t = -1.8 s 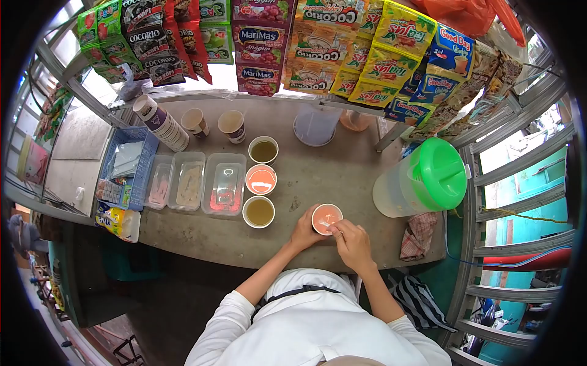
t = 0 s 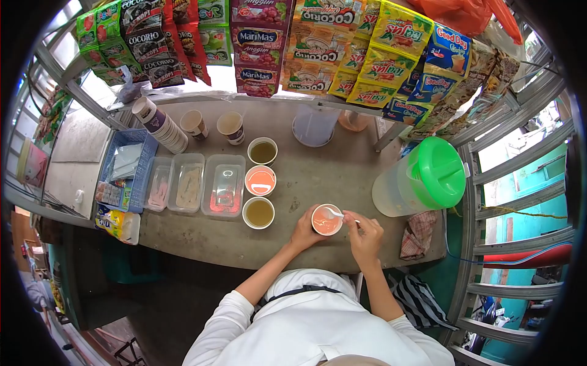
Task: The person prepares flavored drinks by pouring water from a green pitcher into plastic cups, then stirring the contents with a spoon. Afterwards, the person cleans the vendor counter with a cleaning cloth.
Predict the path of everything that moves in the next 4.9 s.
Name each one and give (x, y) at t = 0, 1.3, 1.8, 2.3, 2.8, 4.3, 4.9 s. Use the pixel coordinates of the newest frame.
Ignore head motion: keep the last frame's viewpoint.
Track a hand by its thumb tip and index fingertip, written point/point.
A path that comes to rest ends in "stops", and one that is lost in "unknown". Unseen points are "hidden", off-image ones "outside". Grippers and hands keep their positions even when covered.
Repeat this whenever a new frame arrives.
white plastic spoon: (338, 215) (340, 218) (332, 227) (332, 221) (334, 228) (337, 214) (338, 230)
right hand: (345, 218)/(346, 213) (348, 225)/(350, 225) (343, 228)/(344, 229) (346, 226)/(342, 227) (342, 230)/(343, 236) (351, 219)/(347, 218) (347, 236)/(343, 236)

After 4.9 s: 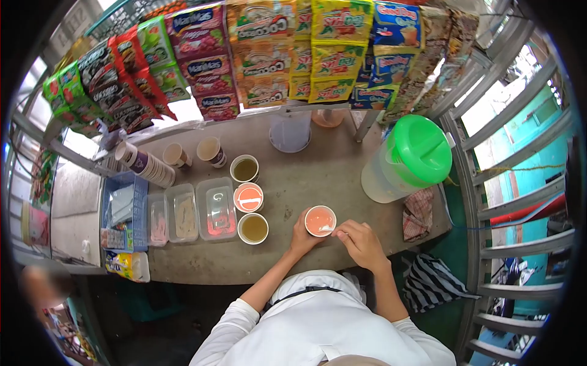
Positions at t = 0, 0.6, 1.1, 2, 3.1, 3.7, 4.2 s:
right hand: (340, 233)/(337, 234) (339, 245)/(335, 238) (330, 259)/(327, 249) (328, 258)/(326, 248) (343, 247)/(338, 243) (349, 247)/(346, 238) (336, 252)/(331, 247)

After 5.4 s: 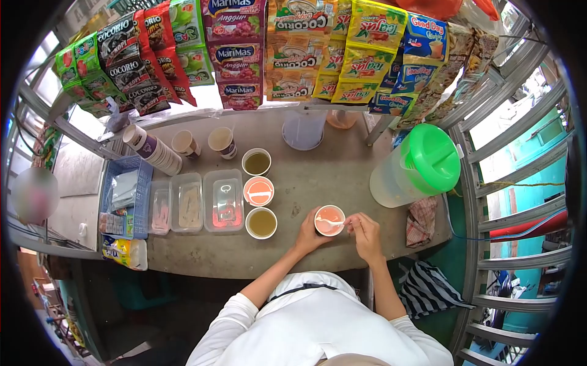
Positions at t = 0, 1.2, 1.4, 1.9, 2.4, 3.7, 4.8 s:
white plastic spoon: (338, 223) (326, 229) (330, 225) (328, 223) (333, 226) (330, 220) (330, 217)
right hand: (353, 217)/(347, 224) (332, 233)/(332, 235) (331, 230)/(333, 229) (336, 228)/(334, 228) (338, 228)/(339, 229) (341, 222)/(339, 222) (340, 220)/(338, 221)

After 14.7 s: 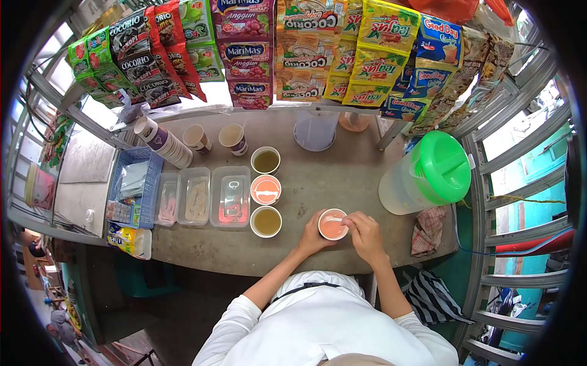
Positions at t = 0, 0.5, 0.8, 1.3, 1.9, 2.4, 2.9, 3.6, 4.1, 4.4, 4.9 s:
paper cup of orange drink: (333, 224) (333, 224) (333, 224) (334, 224) (333, 224) (321, 235) (299, 272) (299, 260) stops
white plastic spoon: (337, 220) (340, 218) (341, 227) (336, 223) (338, 228) (325, 222) (285, 278) (296, 275) (303, 273) stops
red checkered cleaning cloth: (428, 231) (428, 231) (428, 231) (428, 231) (428, 231) (432, 226) (391, 244) (370, 237) (359, 227) (349, 204) (314, 206)
left hand: (337, 241)/(330, 211) (337, 241)/(330, 211) (337, 241)/(329, 211) (336, 241)/(330, 212) (337, 241)/(329, 211) (331, 248)/(316, 223) (315, 277)/(291, 262) (313, 262)/(291, 250) stops
right hand: (346, 221)/(346, 223) (352, 218)/(351, 221) (354, 221)/(352, 228) (352, 222)/(349, 227) (345, 235)/(343, 227) (421, 222)/(440, 212) (370, 257)/(376, 235) (351, 254)/(350, 231) (343, 245)/(340, 223) (335, 226)/(331, 203) (307, 224)/(295, 208)

